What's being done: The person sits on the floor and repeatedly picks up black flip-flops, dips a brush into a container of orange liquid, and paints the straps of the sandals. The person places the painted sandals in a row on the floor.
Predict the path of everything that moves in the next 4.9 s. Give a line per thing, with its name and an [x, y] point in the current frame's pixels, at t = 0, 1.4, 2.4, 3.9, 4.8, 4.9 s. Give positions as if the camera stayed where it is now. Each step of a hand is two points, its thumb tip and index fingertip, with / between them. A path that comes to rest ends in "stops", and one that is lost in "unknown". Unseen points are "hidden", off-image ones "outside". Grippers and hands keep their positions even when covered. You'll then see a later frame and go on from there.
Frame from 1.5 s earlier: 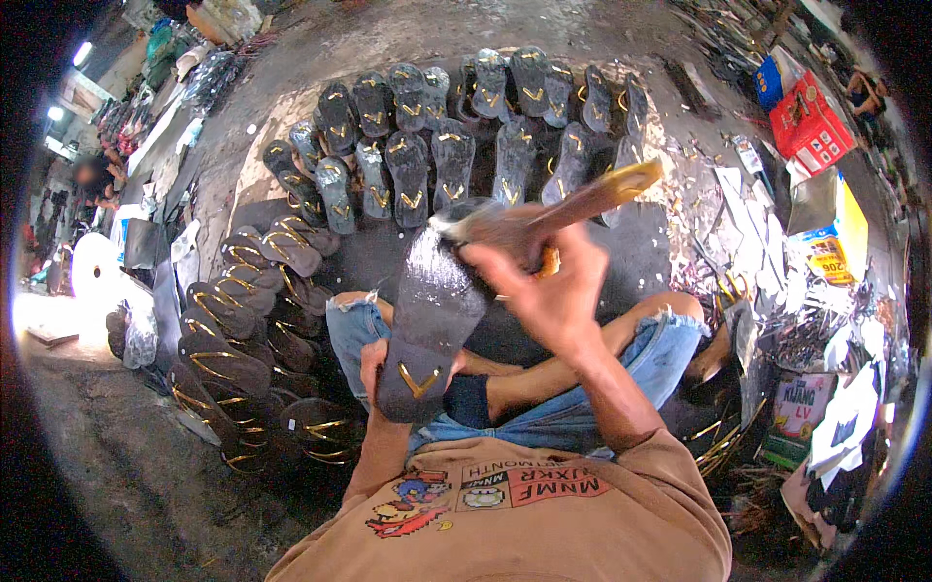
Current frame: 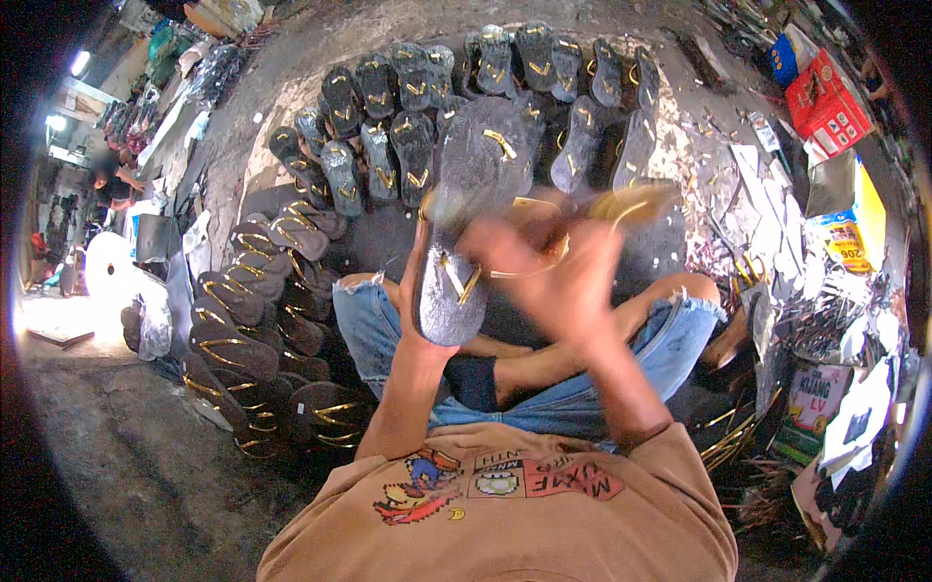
wooden-handled paint brush: [561, 218] [698, 203] [618, 223] [612, 225] [609, 229] [610, 237]
black flip-flop with gold straps: [466, 218] [454, 63] stops
black flip-flop with gold straps: hidden hidden [317, 293] [354, 317] [371, 328] [372, 329]
left hand: [438, 251]/[437, 218] [438, 89]/[434, 88] [329, 331]/[324, 316] [385, 312]/[350, 286] [372, 371]/[365, 354] [372, 372]/[372, 351]
right hand: [487, 242]/[497, 242] [681, 195]/[687, 202] [613, 216]/[620, 216] [622, 213]/[613, 215] [604, 226]/[613, 225] [608, 235]/[616, 236]

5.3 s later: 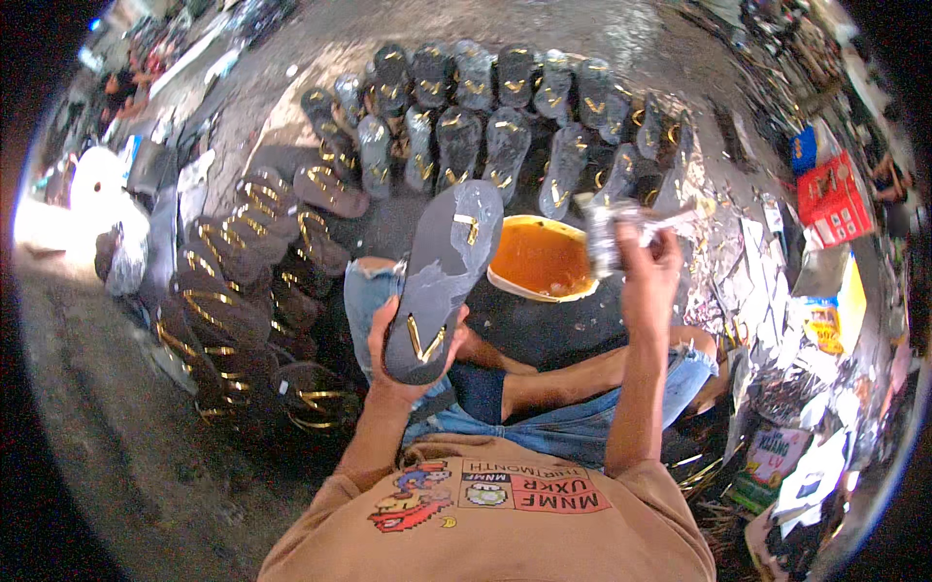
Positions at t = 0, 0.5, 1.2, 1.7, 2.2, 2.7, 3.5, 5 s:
wooden-handled paint brush: [638, 228] [609, 250] [600, 266] [588, 312] [585, 302] [733, 248] [711, 261] [648, 275]
black flip-flop with gold straps: [441, 279] [478, 287] [509, 259] [510, 227] [526, 229] [566, 151] [641, 122] [641, 122]
black flip-flop with gold straps: [331, 191] [331, 191] [331, 191] [331, 191] [331, 191] hidden hidden [396, 298]
left hand: [392, 300]/[440, 288] [453, 325]/[454, 308] [455, 261]/[490, 247] [451, 232]/[489, 223] [468, 231]/[502, 221] [495, 151]/[529, 155] [567, 144]/[566, 130] [393, 350]/[395, 321]
right hand: [623, 225]/[626, 215] [547, 271]/[572, 266] [534, 291]/[547, 271] [524, 325]/[538, 310] [526, 291]/[538, 274] [717, 228]/[718, 229] [717, 254]/[708, 255] [642, 272]/[642, 268]

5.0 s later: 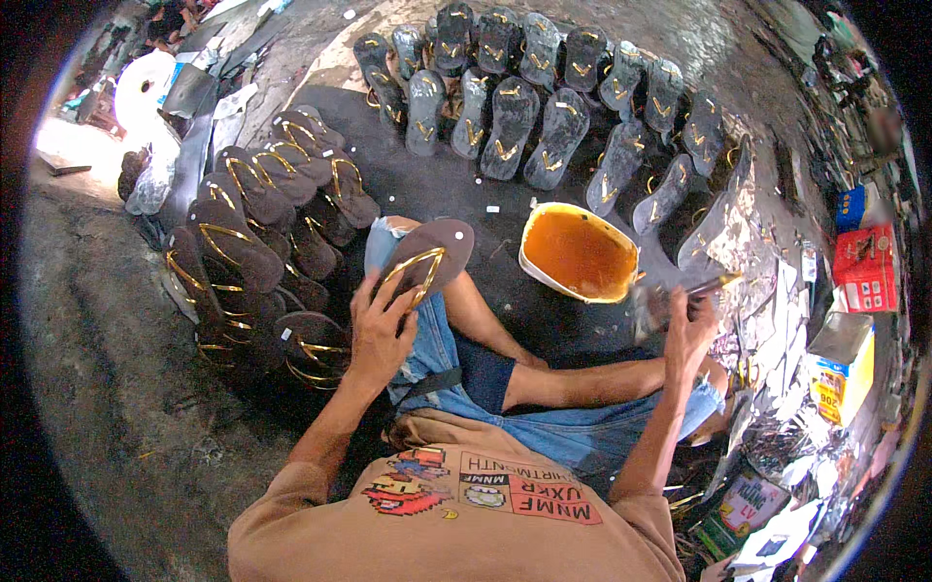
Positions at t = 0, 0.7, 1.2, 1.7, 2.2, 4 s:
wooden-handled paint brush: [681, 297] [625, 226] [728, 229] [585, 330] [597, 349] [749, 368]
black flip-flop with gold straps: [422, 266] [514, 295] [545, 304] [559, 241] [564, 224] [735, 157]
left hand: [408, 318]/[416, 289] [458, 290]/[504, 296] [459, 306]/[516, 307] [540, 260]/[535, 244] [498, 232]/[537, 224] [707, 166]/[704, 160]
right hand: [677, 292]/[678, 288] [578, 239]/[599, 227] [686, 222]/[699, 226] [539, 327]/[550, 316] [571, 312]/[585, 309] [749, 360]/[743, 361]

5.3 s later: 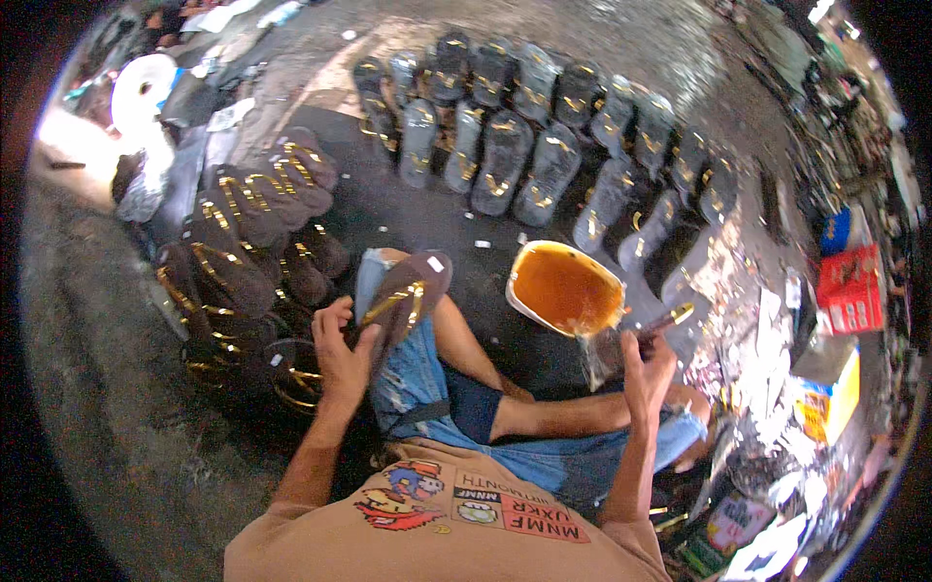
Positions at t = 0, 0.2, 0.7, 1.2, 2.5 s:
wooden-handled paint brush: [635, 339] [636, 340] [576, 294] [696, 264] [545, 409]
black flip-flop with gold straps: [403, 303] [399, 303] [514, 313] [516, 331] [549, 258]
left hand: [374, 333]/[362, 307] [388, 352]/[394, 326] [455, 318]/[495, 308] [457, 355]/[492, 335] [501, 275]/[528, 258]
right hand: [642, 329]/[648, 327] [631, 338]/[634, 335] [560, 307]/[581, 286] [633, 272]/[646, 262] [541, 367]/[561, 354]

